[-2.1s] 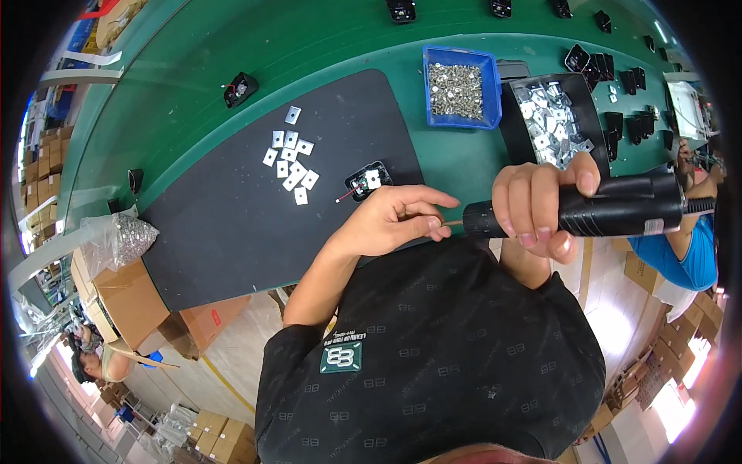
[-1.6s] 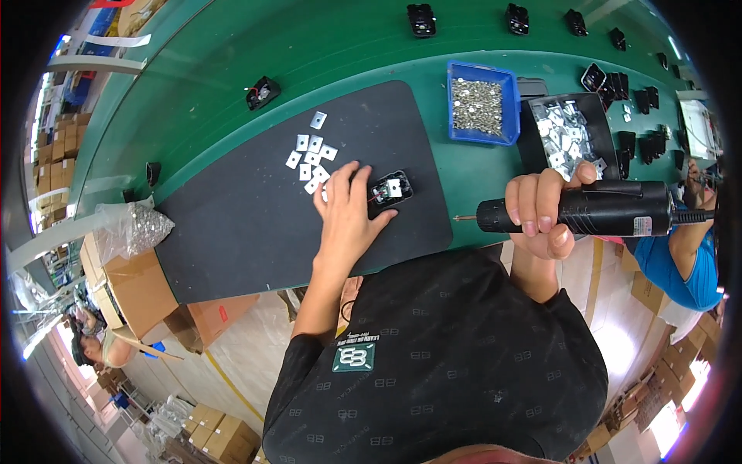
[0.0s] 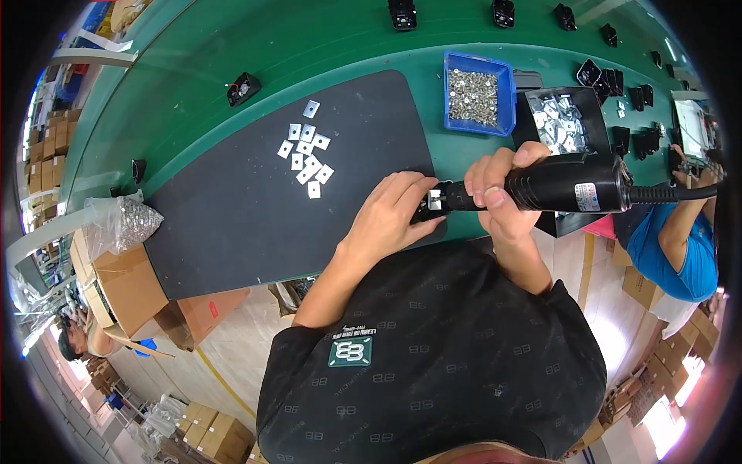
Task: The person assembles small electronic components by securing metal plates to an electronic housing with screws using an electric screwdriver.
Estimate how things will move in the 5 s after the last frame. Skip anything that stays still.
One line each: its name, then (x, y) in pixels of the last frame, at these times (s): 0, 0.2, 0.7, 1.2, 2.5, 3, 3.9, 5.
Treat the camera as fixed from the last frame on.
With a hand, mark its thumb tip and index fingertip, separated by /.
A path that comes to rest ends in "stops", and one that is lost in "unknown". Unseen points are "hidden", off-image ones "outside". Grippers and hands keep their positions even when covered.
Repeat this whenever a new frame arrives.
black electric screwdriver: (545, 186) (550, 182) (541, 165) (553, 188) (537, 170) (430, 42) (351, 24) (403, 14)
black electronic housing with metal plate: (429, 202) (431, 209) (439, 212) (440, 213) (314, 71) (284, 76) stops
left hand: (436, 218)/(433, 182) (438, 223)/(435, 188) (444, 230)/(444, 194) (443, 231)/(444, 194) (321, 84)/(303, 59) (283, 182)/(271, 172) (265, 225)/(264, 219) (266, 224)/(266, 218)
right hand: (484, 194)/(516, 146) (489, 199)/(522, 156) (491, 194)/(506, 120) (509, 224)/(522, 151) (495, 171)/(519, 137) (380, 62)/(396, 31) (321, 42)/(333, 19) (369, 17)/outside

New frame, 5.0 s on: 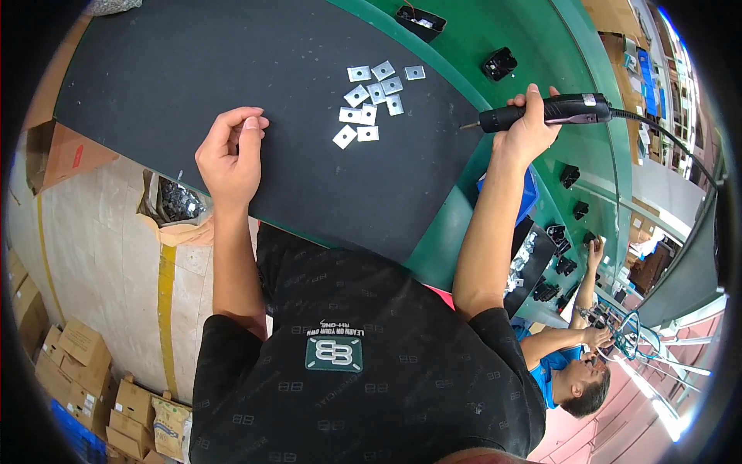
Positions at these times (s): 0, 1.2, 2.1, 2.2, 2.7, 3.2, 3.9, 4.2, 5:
black electric screwdriver: (543, 111) (529, 68) (544, 82) (545, 84) (550, 94) (554, 101) (559, 113) (547, 108) (534, 100)
right hand: (530, 87)/(550, 89) (510, 43)/(528, 50) (529, 59)/(546, 67) (531, 60)/(547, 69) (537, 71)/(552, 81) (543, 77)/(557, 88) (547, 91)/(561, 101) (525, 88)/(548, 93) (515, 78)/(534, 81)

